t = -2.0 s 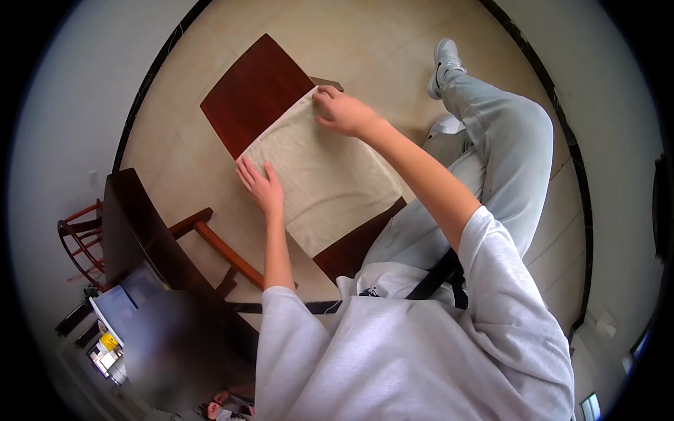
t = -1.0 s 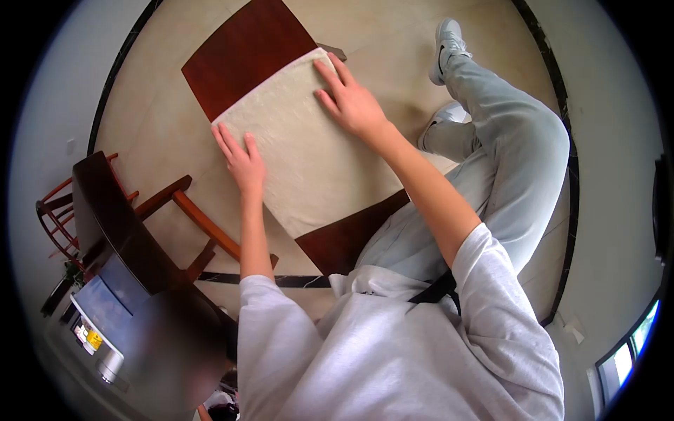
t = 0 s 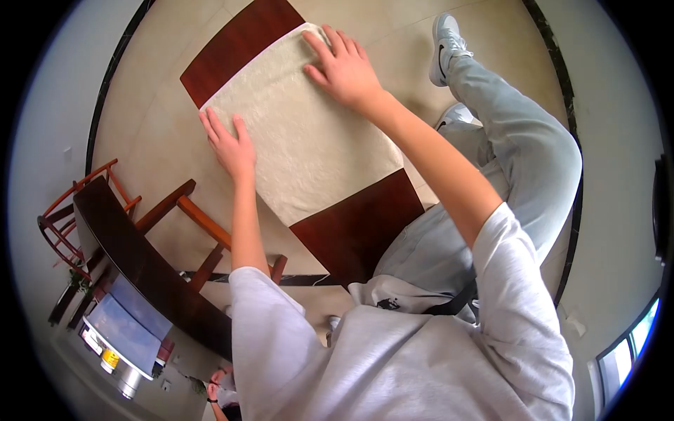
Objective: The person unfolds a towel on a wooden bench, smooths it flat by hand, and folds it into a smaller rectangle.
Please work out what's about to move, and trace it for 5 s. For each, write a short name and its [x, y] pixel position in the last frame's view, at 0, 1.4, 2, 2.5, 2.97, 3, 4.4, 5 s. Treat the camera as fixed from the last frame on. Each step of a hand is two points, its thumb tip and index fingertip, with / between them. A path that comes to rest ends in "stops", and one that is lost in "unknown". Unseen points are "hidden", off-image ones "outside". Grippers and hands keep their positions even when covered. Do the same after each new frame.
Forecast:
cream towel with gray patterned border: [300, 128] [285, 125] [285, 123] [320, 122] [314, 120] [327, 123] [343, 142] [359, 119]
left hand: [237, 116]/[208, 108] [289, 144]/[262, 122] [286, 145]/[262, 123] [292, 145]/[271, 122] unknown
right hand: [306, 69]/[305, 34] [302, 148]/[285, 114] [299, 144]/[282, 113] [378, 82]/[376, 88] [375, 83]/[364, 96] [378, 83]/[367, 94] [356, 157]/[352, 152] [342, 177]/[332, 172]

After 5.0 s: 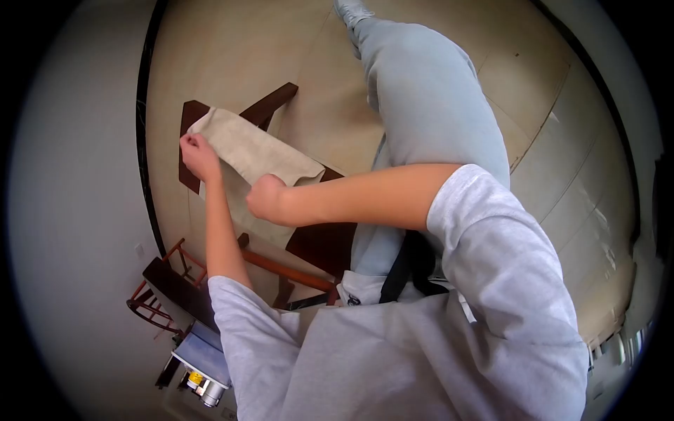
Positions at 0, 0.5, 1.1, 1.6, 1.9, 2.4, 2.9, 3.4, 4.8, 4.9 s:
cream towel with gray patterned border: [251, 168] [253, 179] [255, 178] [254, 176] [251, 184] [261, 180] stops
left hand: [199, 133]/[195, 136] [196, 153]/[196, 157] [204, 120]/[206, 124] [205, 115]/[206, 117] [207, 117]/[204, 118] [230, 212]/[229, 205] [216, 295]/[221, 277] [219, 270]/[225, 252] [239, 317]/[240, 307] [236, 303]/[237, 293]
right hand: [277, 207]/[272, 206] [284, 224]/[280, 222] [307, 216]/[303, 205] [303, 206]/[300, 196] [295, 167]/[292, 159] [237, 132]/[232, 128] [244, 110]/[243, 107] [241, 106]/[239, 96] [222, 112]/[220, 100] [226, 123]/[223, 112]

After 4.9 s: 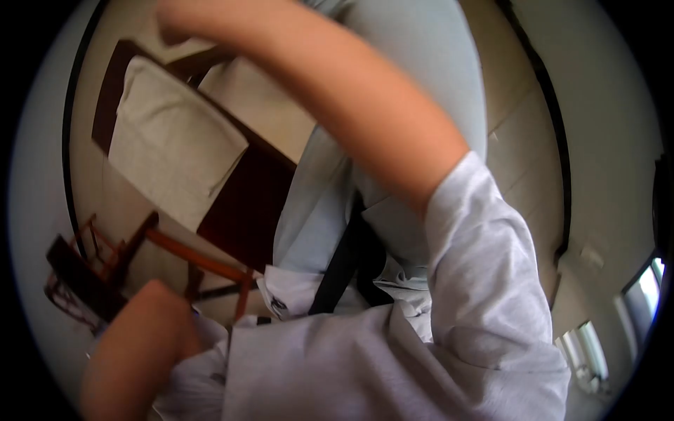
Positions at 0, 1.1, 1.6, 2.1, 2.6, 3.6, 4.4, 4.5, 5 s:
cream towel with gray patterned border: [174, 142] [179, 133] [175, 140] [177, 141] [175, 141] [150, 146] [171, 148] [171, 154] [169, 158]
left hand: [150, 400]/[145, 387] [256, 140]/[253, 136] [155, 142]/[157, 144] [156, 145]/[159, 153] [147, 148]/[146, 151] [211, 114]/[195, 92] [219, 173]/[217, 163] [210, 184]/[205, 178] [207, 187]/[210, 193]
right hand: [157, 47]/[159, 33] [157, 45]/[171, 29] [174, 82]/[175, 63] [189, 89]/[180, 79] [190, 69]/[181, 66] [176, 110]/[186, 73] unknown

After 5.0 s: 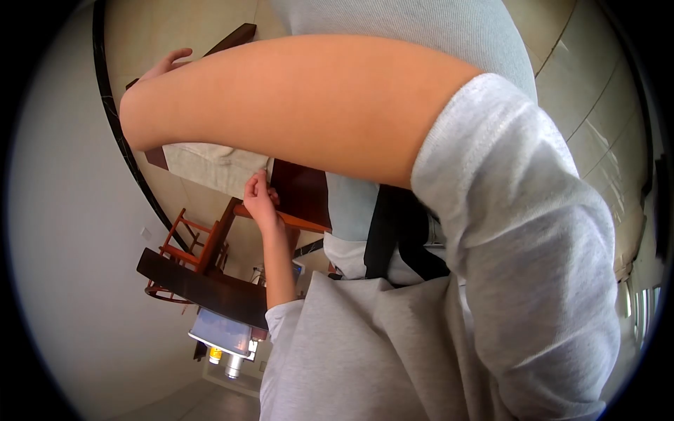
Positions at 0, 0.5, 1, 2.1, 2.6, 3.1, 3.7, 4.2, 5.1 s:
cream towel with gray patterned border: [217, 163] [217, 158] [211, 163] [200, 155] [221, 158] [223, 160] [225, 154] [222, 151] [223, 129]
left hand: [259, 173]/[264, 177] [263, 180]/[267, 186] [268, 159]/[251, 149] [255, 114]/[241, 100] [197, 113]/[191, 99] [176, 59]/[172, 71] [176, 50]/[170, 62] [167, 70]/[167, 85] [160, 160]/[156, 169]
right hand: [189, 139]/[186, 109] [190, 140]/[192, 103] [185, 148]/[180, 119] [164, 130]/[158, 112] [176, 115]/[160, 105] [167, 115]/[160, 101] [167, 116]/[159, 107] [212, 105]/[216, 84] [262, 108]/[260, 90]

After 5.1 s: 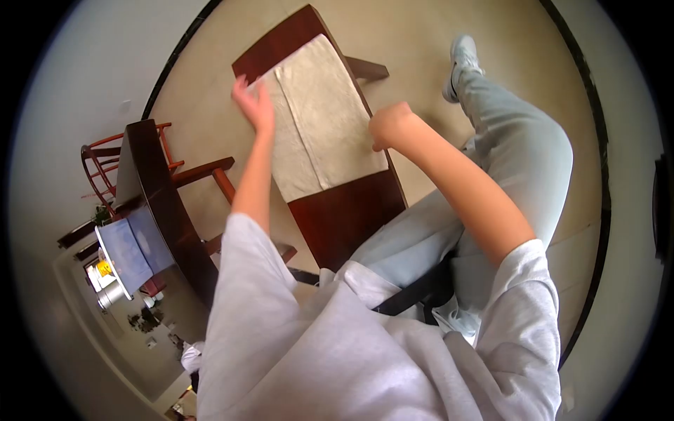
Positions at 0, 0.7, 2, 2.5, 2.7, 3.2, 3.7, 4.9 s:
cream towel with gray patterned border: [321, 121] [321, 121] [321, 121] [327, 129] [306, 131] [312, 125] [303, 134] [297, 127]
left hand: [262, 83]/[246, 83] [291, 181]/[310, 177] [294, 194]/[298, 190] [301, 190]/[304, 191] [274, 201]/[276, 205] [295, 219]/[292, 216] [284, 193]/[290, 192] [296, 199]/[304, 198]
right hand: [380, 149]/[385, 136] [437, 74]/[435, 60] [243, 98]/[247, 86] [249, 91]/[250, 87] [239, 100]/[240, 92] [292, 48]/[296, 38] [246, 109]/[245, 95] [272, 68]/[275, 60]

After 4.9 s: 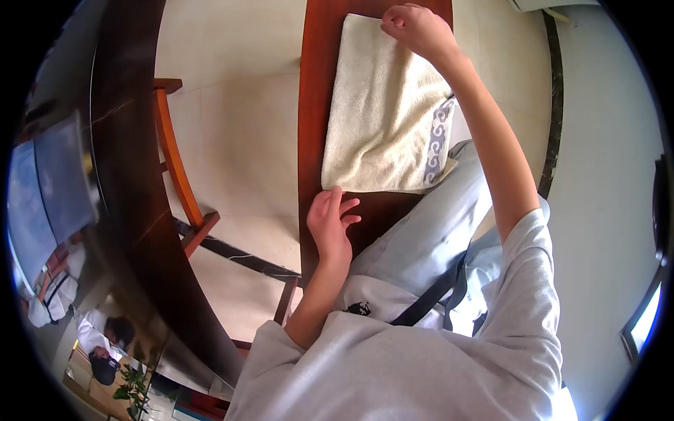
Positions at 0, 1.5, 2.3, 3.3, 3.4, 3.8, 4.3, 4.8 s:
cream towel with gray patterned border: [388, 111] [350, 107] [348, 118] [354, 115] [350, 113] [345, 110] [366, 101] [383, 104]
left hand: [337, 189]/[339, 190] [312, 190]/[318, 190] [301, 163]/[279, 150] [322, 138]/[291, 121] [321, 138]/[290, 122] [320, 137]/[288, 122] [319, 136]/[287, 121] [331, 132]/[300, 118]
right hand: [389, 23]/[392, 16] [322, 8]/[332, 5] [287, 52]/[284, 39] [286, 77]/[293, 73] [285, 77]/[290, 73] [353, 92]/[343, 75] [426, 135]/[428, 118] [438, 147]/[448, 130]

